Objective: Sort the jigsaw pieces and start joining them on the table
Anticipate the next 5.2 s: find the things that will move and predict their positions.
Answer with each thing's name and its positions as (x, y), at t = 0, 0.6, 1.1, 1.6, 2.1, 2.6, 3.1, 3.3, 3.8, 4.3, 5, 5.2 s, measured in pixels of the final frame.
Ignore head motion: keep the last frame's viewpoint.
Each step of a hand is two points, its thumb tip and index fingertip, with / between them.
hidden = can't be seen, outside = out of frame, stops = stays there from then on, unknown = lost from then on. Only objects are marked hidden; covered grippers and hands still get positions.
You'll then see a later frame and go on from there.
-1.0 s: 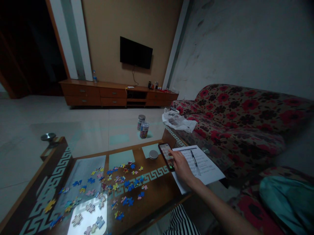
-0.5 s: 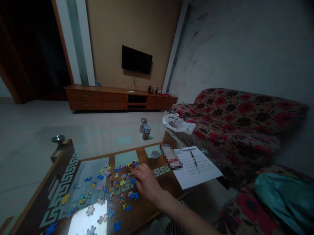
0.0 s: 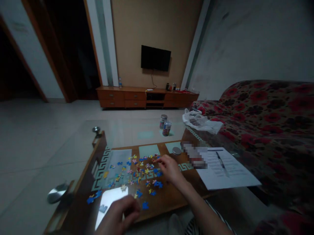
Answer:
blue jigsaw piece: (145, 206) (145, 206) (145, 206) (142, 206) (142, 203) (145, 184) hidden hidden hidden hidden hidden hidden
blue jigsaw piece: hidden hidden hidden hidden (101, 202) (100, 188) (85, 188) stops
right hand: (160, 165)/(155, 164) (140, 178)/(137, 180) (147, 192)/(144, 194) (144, 200)/(141, 205) (145, 201)/(141, 202) (148, 186)/(144, 189) (151, 170)/(148, 172) (144, 173)/(138, 174) (140, 175)/(132, 172) (162, 157)/(156, 152) (160, 161)/(153, 161) (153, 166)/(148, 166)

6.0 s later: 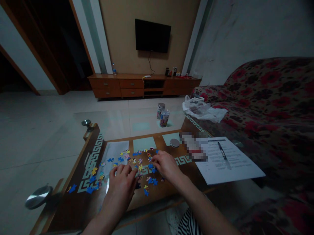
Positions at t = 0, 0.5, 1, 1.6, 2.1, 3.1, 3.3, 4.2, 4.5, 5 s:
left hand: (134, 175)/(138, 171) (92, 197)/(106, 187) (90, 198)/(102, 190) (97, 211)/(99, 214) (84, 220)/(91, 215) (92, 212)/(99, 205) (91, 212)/(98, 206) (115, 214)/(118, 209) (105, 206)/(111, 201) (104, 191)/(114, 187)
right hand: (154, 163)/(151, 163) (158, 170)/(148, 168) unknown

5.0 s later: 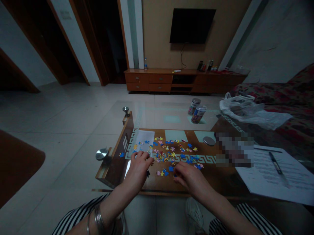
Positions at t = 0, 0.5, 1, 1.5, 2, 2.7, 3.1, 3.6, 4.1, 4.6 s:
yellow and pink jigsaw piece: hidden hidden hidden hidden hidden hidden hidden (165, 171) (156, 172) (159, 171)
left hand: (147, 164)/(153, 163) (149, 158)/(148, 159) (149, 164)/(154, 166) (155, 169)/(155, 167) (152, 166)/(153, 166) (152, 168)/(156, 166) (154, 170)/(157, 171) (139, 170)/(141, 167) (150, 175)/(154, 171) (153, 171)/(154, 171)
right hand: (178, 178)/(176, 177) (180, 173)/(177, 173) (170, 176)/(167, 172) (171, 173)/(168, 171) (167, 176)/(166, 172) (163, 177)/(165, 172) (168, 174)/(167, 171) (172, 168)/(169, 169) (162, 169)/(164, 169) (164, 172)/(162, 169)

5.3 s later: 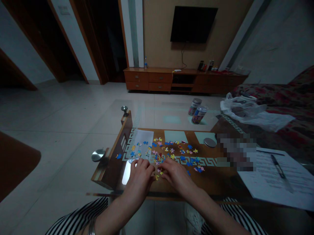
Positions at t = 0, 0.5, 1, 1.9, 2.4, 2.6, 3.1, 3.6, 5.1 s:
yellow and pink jigsaw piece: (158, 174) (159, 173) (157, 174) (159, 172) (156, 173) (158, 171) (165, 176) stops
left hand: (154, 176)/(155, 173) (156, 176)/(156, 176) (156, 173)/(155, 174) (154, 172)/(156, 173) (149, 170)/(151, 167) (154, 172)/(155, 171) (158, 179)/(156, 176) (155, 176)/(157, 178) (142, 160)/(145, 161)
right hand: (162, 175)/(158, 171) (161, 175)/(157, 173) (160, 175)/(157, 174) (163, 174)/(157, 171) (164, 172)/(161, 170) (162, 174)/(159, 171) (164, 170)/(158, 169) (164, 175)/(163, 173) (188, 154)/(185, 155)

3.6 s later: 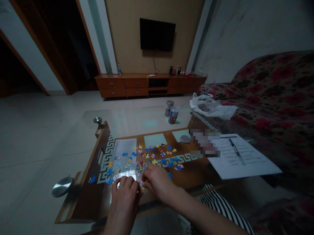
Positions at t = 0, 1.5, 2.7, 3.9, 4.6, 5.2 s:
left hand: (136, 190)/(139, 190) (119, 176)/(123, 176) (97, 183)/(105, 178) (87, 178)/(94, 176) (103, 173)/(110, 171) (117, 167)/(119, 167)
right hand: (145, 185)/(144, 183) (166, 156)/(164, 158) (170, 152)/(170, 154) stops

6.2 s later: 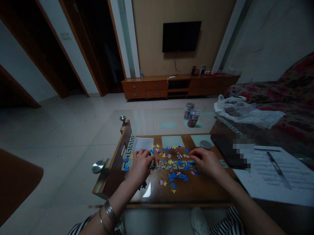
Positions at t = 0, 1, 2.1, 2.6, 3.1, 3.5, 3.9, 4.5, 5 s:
left hand: (148, 163)/(155, 160) (147, 168)/(156, 167) (148, 171)/(156, 173) (171, 191)/(172, 181) (169, 187)/(171, 181) (170, 186)/(173, 182) (168, 184)/(171, 185) (170, 184)/(174, 178) (172, 182)/(175, 179)
right hand: (191, 155)/(189, 157) (190, 169)/(188, 168) (188, 171)/(185, 170) (194, 169)/(191, 167) (202, 169)/(199, 169) (198, 173)/(196, 172) (196, 177)/(195, 176) (204, 169)/(203, 170) (203, 173)/(200, 172)

